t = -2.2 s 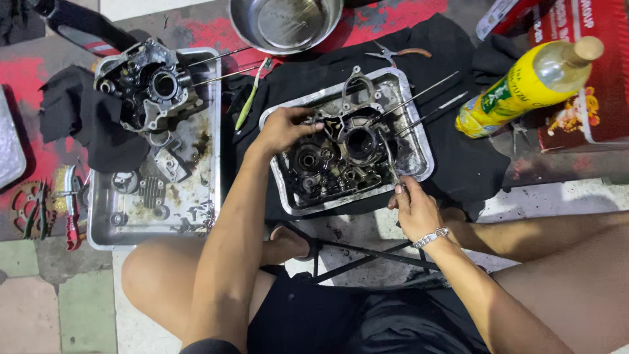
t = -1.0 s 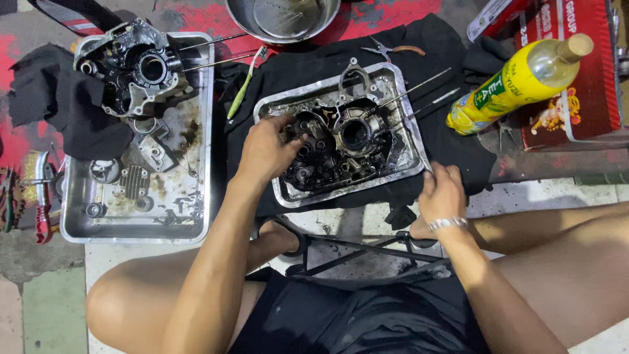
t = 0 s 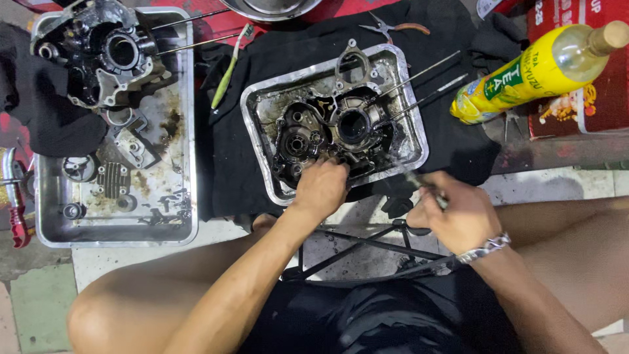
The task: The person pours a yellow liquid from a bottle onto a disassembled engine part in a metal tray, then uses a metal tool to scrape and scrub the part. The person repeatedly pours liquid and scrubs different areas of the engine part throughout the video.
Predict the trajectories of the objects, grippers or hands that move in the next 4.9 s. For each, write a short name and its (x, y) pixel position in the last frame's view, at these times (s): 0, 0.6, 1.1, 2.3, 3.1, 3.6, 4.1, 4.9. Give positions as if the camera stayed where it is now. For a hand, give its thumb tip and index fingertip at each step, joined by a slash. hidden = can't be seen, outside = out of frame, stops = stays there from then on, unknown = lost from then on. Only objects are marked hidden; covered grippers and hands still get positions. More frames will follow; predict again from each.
yellow-labelled plastic tea bottle: (531, 76) (531, 76) (531, 76) (522, 57) (537, 120) (536, 121) (523, 156) (451, 162)
slim grey scrubbing tool: (423, 184) (405, 163) (407, 169) (412, 179) stops
left hand: (341, 187)/(341, 178) (336, 179)/(343, 173) (338, 174)/(345, 171) (343, 182)/(346, 169) (361, 216)/(362, 209) (361, 216)/(363, 205) (363, 218)/(364, 206) (370, 219)/(367, 210)
right hand: (423, 193)/(425, 184) (402, 182)/(408, 161) (401, 188)/(411, 166) (476, 88)/(531, 51) (490, 137)/(493, 106) (492, 122)/(497, 104) (474, 155)/(475, 136) (414, 180)/(411, 146)

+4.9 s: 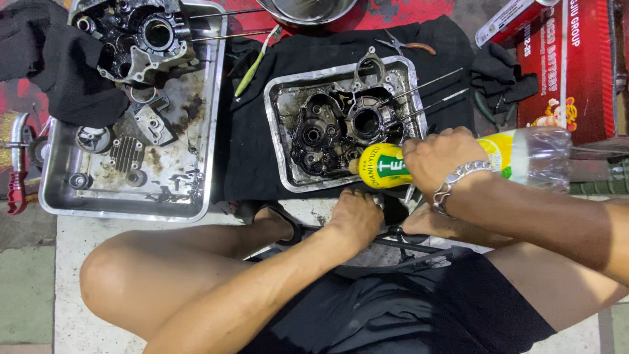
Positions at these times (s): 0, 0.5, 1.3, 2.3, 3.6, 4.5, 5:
yellow-labelled plastic tea bottle: (467, 161) (455, 160) (458, 135) (419, 136) (475, 85) (493, 77) (476, 73)
left hand: (368, 221)/(365, 213) (372, 221)/(368, 214) (373, 221)/(370, 212) (279, 162)/(278, 155) (295, 161)/(295, 154) stops
right hand: (420, 183)/(420, 153) (411, 172)/(411, 154) (411, 137)/(417, 123) (375, 141)/(376, 134) (424, 106)/(428, 93) (443, 88)/(447, 73) (424, 91)/(428, 79)

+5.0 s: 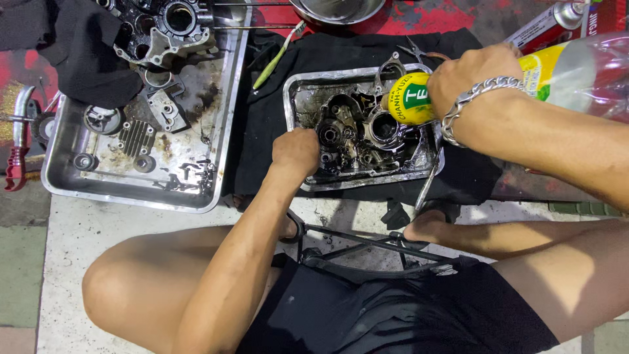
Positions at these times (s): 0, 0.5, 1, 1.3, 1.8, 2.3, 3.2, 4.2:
yellow-labelled plastic tea bottle: (511, 86) (509, 83) (492, 78) (482, 82) (459, 105) (472, 139) (540, 142) (542, 148)
right hand: (453, 98)/(457, 86) (448, 99)/(452, 83) (429, 88)/(435, 75) (422, 89)/(428, 74) (401, 113)/(404, 103) (415, 154)/(420, 146) (485, 152)/(485, 139) (498, 148)/(500, 138)

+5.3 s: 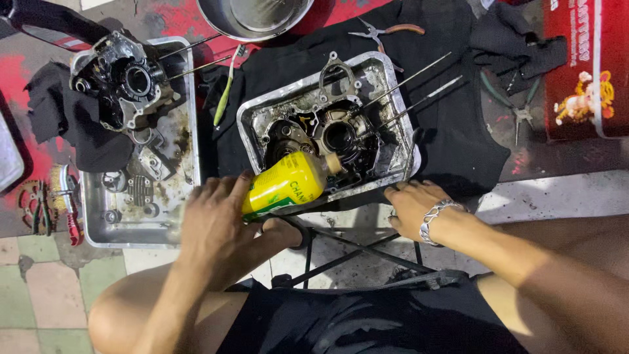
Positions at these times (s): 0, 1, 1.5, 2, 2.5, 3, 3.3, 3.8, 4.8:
yellow-labelled plastic tea bottle: (251, 199) (251, 191) (210, 194) (189, 220) (276, 194) (459, 109) (502, 107) (484, 100) (484, 100)
slim grey scrubbing tool: (408, 169) (408, 169) (408, 169) (408, 169) (408, 169) (408, 169) (408, 169) (408, 169) (425, 165)
left hand: (274, 227)/(246, 177) (301, 228)/(256, 170) (214, 202)/(213, 168) (197, 221)/(197, 192) (293, 225)/(271, 177) (363, 155)/(346, 104) (286, 164)/(276, 144) (276, 166)/(266, 148) (278, 170)/(264, 145)
right hand: (391, 219)/(388, 190) (394, 214)/(391, 179) (390, 212)/(390, 181) (390, 214)/(392, 185) (359, 215)/(363, 184) (425, 131)/(486, 74) (468, 129)/(532, 90) (456, 159)/(486, 139) (402, 186)/(410, 182)

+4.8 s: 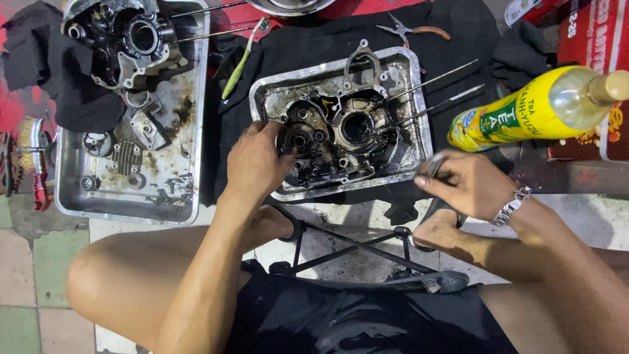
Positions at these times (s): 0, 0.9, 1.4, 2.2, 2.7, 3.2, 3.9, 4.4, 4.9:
oily black crankcase half with long studs: (338, 137) (341, 123) (330, 97) (342, 94) (353, 109) (338, 88) (362, 55) (325, 90) (319, 94)
slim grey scrubbing tool: (434, 166) (415, 140) (424, 103) (417, 59) (435, 48) (423, 43) (414, 47) (367, 94) (362, 101)
left hand: (291, 154)/(279, 128) (280, 145)/(272, 130) (280, 141)/(275, 119) (312, 154)/(319, 149) (309, 157)/(319, 161) (314, 153)/(320, 146) (332, 124)/(336, 105) (302, 106)/(302, 89) (303, 107)/(304, 97)
right hand: (414, 183)/(420, 181) (398, 144)/(413, 130) (396, 105)/(418, 99) (372, 86)/(405, 48) (399, 68)/(427, 43) (371, 86)/(413, 35) (355, 87)/(408, 53) (349, 150)/(357, 107) (354, 150)/(354, 115)

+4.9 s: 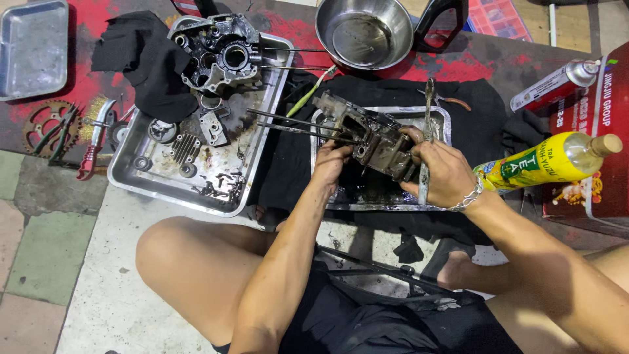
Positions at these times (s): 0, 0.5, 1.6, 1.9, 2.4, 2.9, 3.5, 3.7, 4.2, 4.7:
oily black crankcase half with long studs: (369, 140) (370, 141) (385, 136) (388, 139) (393, 140) (396, 143) (391, 133) stops
slim grey scrubbing tool: (427, 146) (425, 147) (432, 110) (434, 113) (438, 115) (494, 134) (411, 181) (414, 180) (407, 178) (406, 178)
left hand: (351, 147)/(353, 140) (351, 150)/(351, 146) (345, 142)/(339, 147) (333, 155)/(315, 150) (351, 153)/(338, 83) (357, 160)/(350, 115) (358, 151)/(344, 110) (356, 152)/(345, 111) (359, 155)/(353, 107) (357, 154)/(347, 109)
right hand: (404, 184)/(416, 155) (405, 187)/(413, 157) (413, 151)/(425, 114) (416, 152)/(424, 116) (422, 156)/(427, 119) (473, 167)/(472, 137) (419, 193)/(420, 184) (420, 188)/(418, 174) (418, 187)/(411, 176) (410, 186)/(404, 177)

